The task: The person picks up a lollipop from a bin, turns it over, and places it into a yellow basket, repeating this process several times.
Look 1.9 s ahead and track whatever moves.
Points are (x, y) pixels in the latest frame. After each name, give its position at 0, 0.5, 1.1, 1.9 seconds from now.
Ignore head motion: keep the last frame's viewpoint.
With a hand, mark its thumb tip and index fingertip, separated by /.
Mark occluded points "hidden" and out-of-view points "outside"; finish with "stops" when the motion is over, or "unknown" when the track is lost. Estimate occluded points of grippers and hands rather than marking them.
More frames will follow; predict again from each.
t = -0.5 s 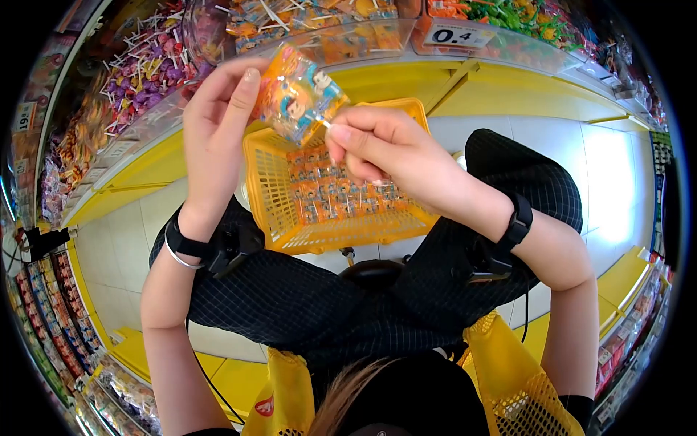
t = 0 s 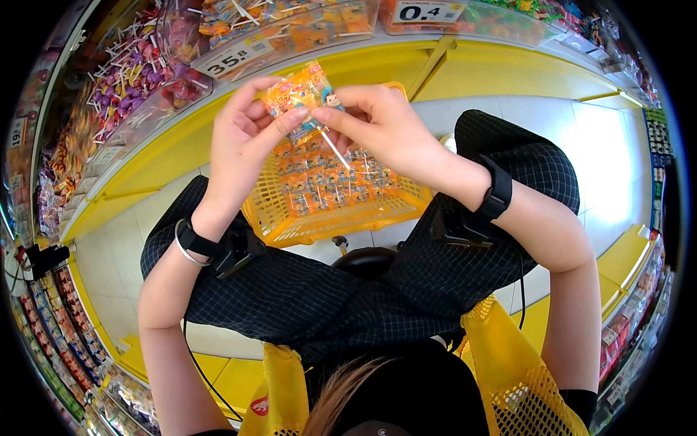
lollipop in orange and blue cartoon wrapper: (302, 102) (328, 172) (353, 163) hidden
left hand: (302, 110)/(292, 80) (333, 171)/(336, 168) (358, 165)/(353, 163) (370, 170)/(370, 159)
right hand: (314, 111)/(329, 125) (394, 73)/(396, 73) (432, 71)/(434, 71) (421, 68)/(423, 67)

